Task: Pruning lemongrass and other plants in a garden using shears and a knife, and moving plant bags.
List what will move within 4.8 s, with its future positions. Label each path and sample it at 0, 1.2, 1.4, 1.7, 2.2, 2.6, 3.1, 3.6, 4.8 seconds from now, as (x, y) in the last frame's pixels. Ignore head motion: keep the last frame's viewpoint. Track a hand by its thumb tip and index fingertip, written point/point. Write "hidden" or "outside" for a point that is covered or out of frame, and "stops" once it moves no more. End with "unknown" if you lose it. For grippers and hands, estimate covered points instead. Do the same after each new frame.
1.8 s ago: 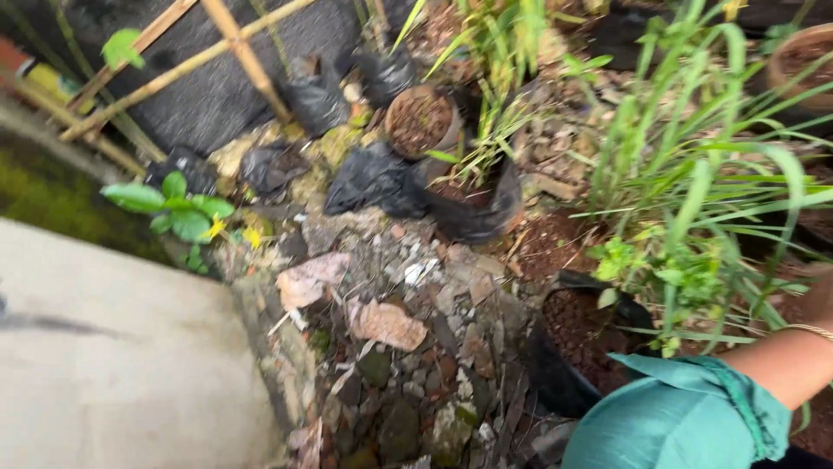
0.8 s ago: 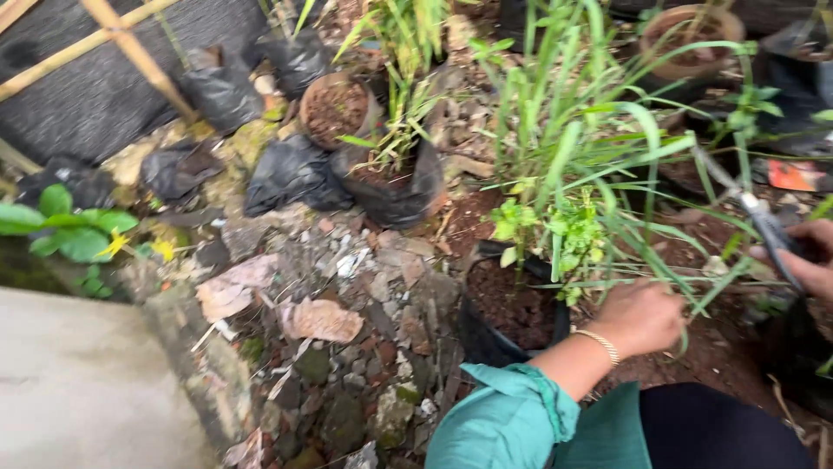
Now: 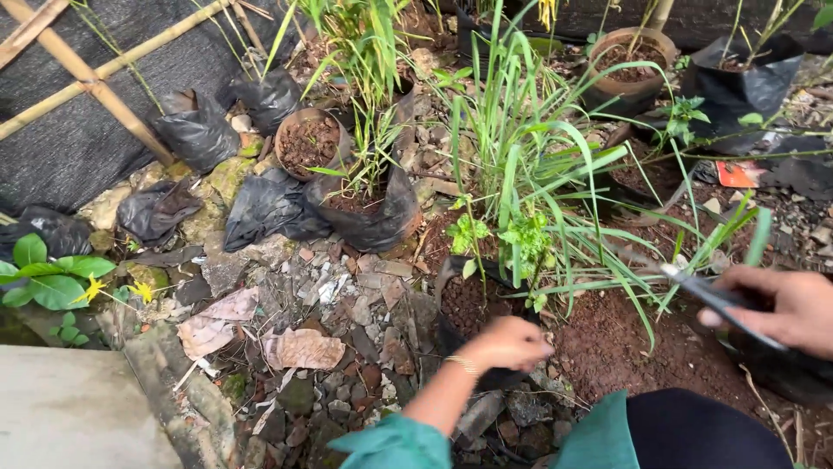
black-handled garden shears: (696, 289) (548, 317) (543, 310) (535, 305) (621, 314) (647, 320) (651, 244) (640, 239) (659, 347)
black plant bag with curly-leaved seedling: (484, 317) (484, 317) (484, 317) (484, 317) (484, 317) (488, 320) (483, 328) (481, 331) (438, 317)
left hand: (550, 347)/(536, 365) (467, 273)/(472, 277) (468, 273)/(472, 278) (469, 277)/(473, 280) (503, 323)/(511, 323) (585, 319)/(570, 321) (541, 327)/(532, 311) (544, 338)/(533, 316) (609, 306)/(599, 309)
right hand: (709, 323)/(712, 304) (580, 345)/(579, 356) (551, 333)/(578, 337) (542, 326)/(571, 332) (624, 338)/(664, 333) (633, 339)/(677, 344) (633, 261)/(680, 272) (627, 252)/(670, 263) (651, 339)/(654, 371)

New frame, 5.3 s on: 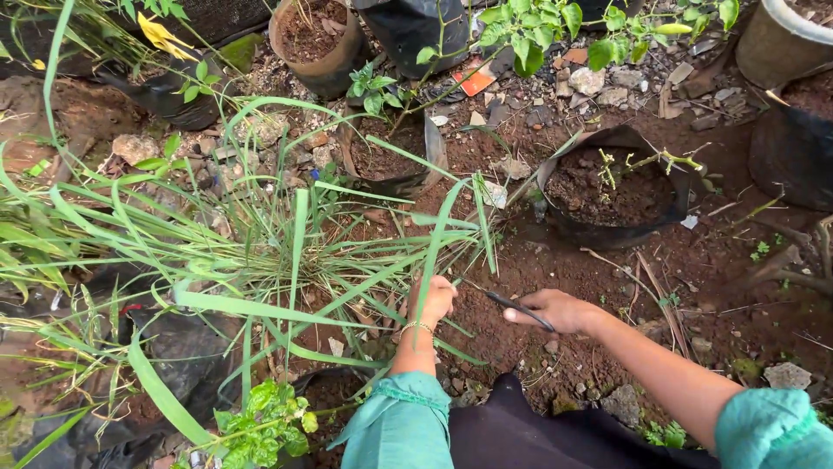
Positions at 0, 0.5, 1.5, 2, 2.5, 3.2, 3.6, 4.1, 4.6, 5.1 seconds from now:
black-handled garden shears: (505, 302) (493, 292) (511, 324) (520, 307) (523, 301) (517, 278) (522, 280) (513, 291) (513, 287) (513, 277)
left hand: (453, 290)/(457, 297) (424, 248)/(418, 248) (423, 273)/(423, 274) (445, 255)/(439, 243) (462, 262)/(460, 264) (462, 245)/(472, 257) (471, 246)/(471, 256) (480, 259)/(471, 264) (477, 264)/(473, 274) (478, 253)/(478, 268)
right hand: (504, 320)/(526, 332) (495, 303)/(508, 329) (506, 345)/(528, 349) (513, 325)/(538, 326) (497, 293)/(524, 308) (498, 280)/(523, 301) (504, 283)/(526, 299) (494, 286)/(521, 304) (503, 291)/(527, 316) (499, 280)/(525, 301)

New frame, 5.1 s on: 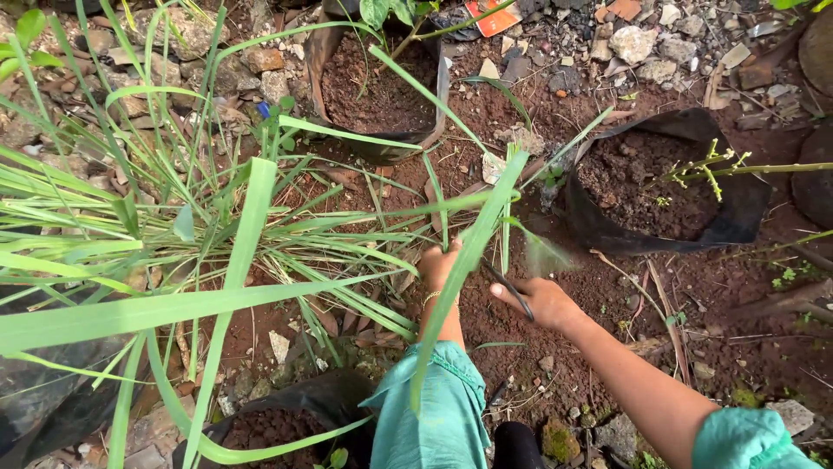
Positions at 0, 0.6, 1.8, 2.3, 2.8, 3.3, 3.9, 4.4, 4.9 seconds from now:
black-handled garden shears: (505, 285) (491, 283) (559, 188) (576, 179) (629, 204) (477, 286) (435, 256) (435, 248) (403, 276)
bunch of cut lemongrass leaves: (442, 221) (418, 227) (488, 140) (464, 159) (429, 378) (515, 382) (498, 387) stops
left hand: (458, 244)/(454, 261) (438, 229)/(437, 244) (521, 166)/(520, 131) (506, 158)/(514, 160) (443, 307)/(493, 342) (502, 388)/(487, 407) (319, 290)/(348, 282) (377, 255)/(389, 255) (404, 273)/(408, 266)
right hand: (489, 288)/(515, 314) (469, 307)/(505, 301) (554, 243)/(613, 208) (561, 228)/(626, 220) (615, 259)/(633, 251) (491, 360)/(533, 311) (452, 315)/(491, 244) (453, 299)/(490, 231) (422, 303)/(458, 259)

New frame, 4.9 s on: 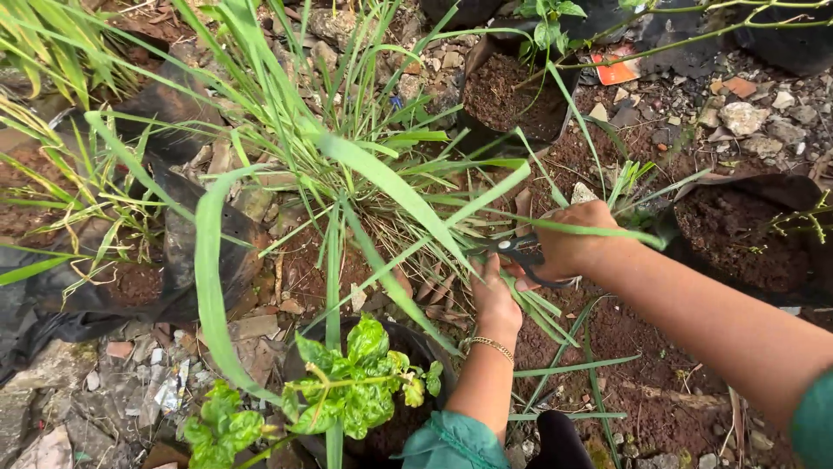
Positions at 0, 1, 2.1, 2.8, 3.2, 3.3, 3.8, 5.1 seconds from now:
black-handled garden shears: (509, 248) (505, 250) (506, 245) (500, 240) (511, 249) (507, 239) (534, 244) (515, 226)
left hand: (491, 260)/(495, 255) (488, 261)/(496, 261) (471, 250)/(479, 246) (476, 258)/(487, 260) (493, 262)/(505, 259) (492, 261)/(505, 260) (492, 264)/(504, 267) (442, 240)/(443, 247)
right hand: (523, 272)/(560, 246) (498, 271)/(543, 250) (510, 270)/(547, 256) (497, 270)/(546, 253) (529, 273)/(557, 257) (529, 250)/(551, 243) (540, 275)/(585, 244) (522, 245)/(552, 225)

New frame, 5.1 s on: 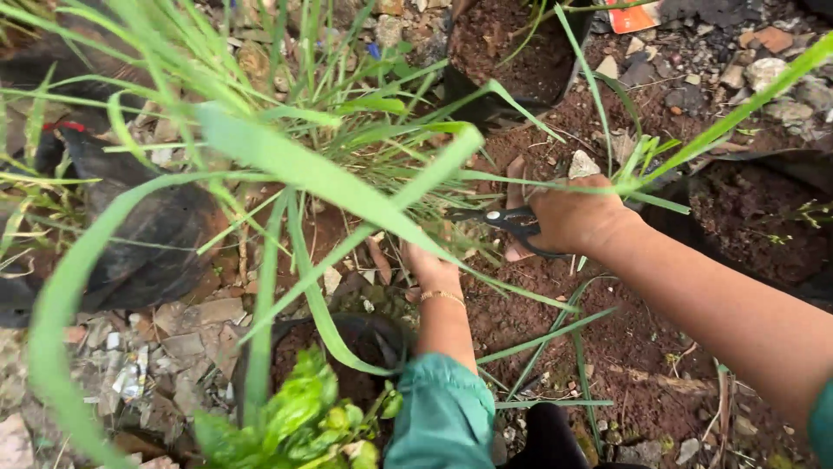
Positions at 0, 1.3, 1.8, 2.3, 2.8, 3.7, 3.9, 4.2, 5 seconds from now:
black-handled garden shears: (501, 218) (438, 249) (441, 241) (451, 237) (457, 237) (460, 235) (463, 218) (492, 266) (663, 388)
left hand: (420, 224)/(421, 230) (400, 268)/(414, 248) (412, 253)/(418, 242) (424, 236)/(425, 234) (437, 240)/(453, 256) (456, 244)/(449, 246) (462, 242)/(466, 244) (483, 269)/(490, 274) (571, 309)/(554, 293)
right hand: (508, 241)/(543, 217) (430, 271)/(479, 255) (439, 263)/(486, 251) (461, 246)/(490, 235) (456, 259)/(499, 243) (488, 228)/(505, 235) (497, 216)/(504, 226) (502, 288)/(528, 281) (654, 407)/(667, 425)

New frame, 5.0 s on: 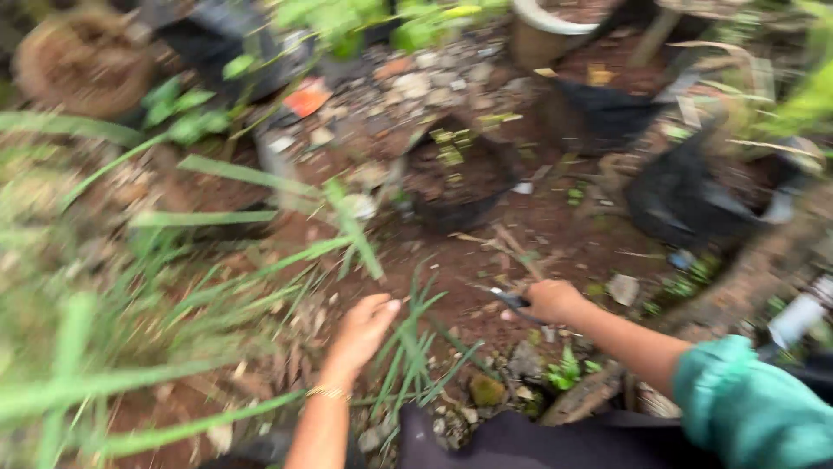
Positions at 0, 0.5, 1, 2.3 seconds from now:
black-handled garden shears: (508, 298) (560, 269) (528, 230) (470, 230)
left hand: (396, 301)/(389, 298) (419, 271)/(417, 295) (459, 260)/(455, 258) (480, 248)/(486, 252)
right hand: (509, 316)/(530, 319) (547, 278)/(566, 299) (517, 252)/(523, 268) (744, 355)/(754, 357)

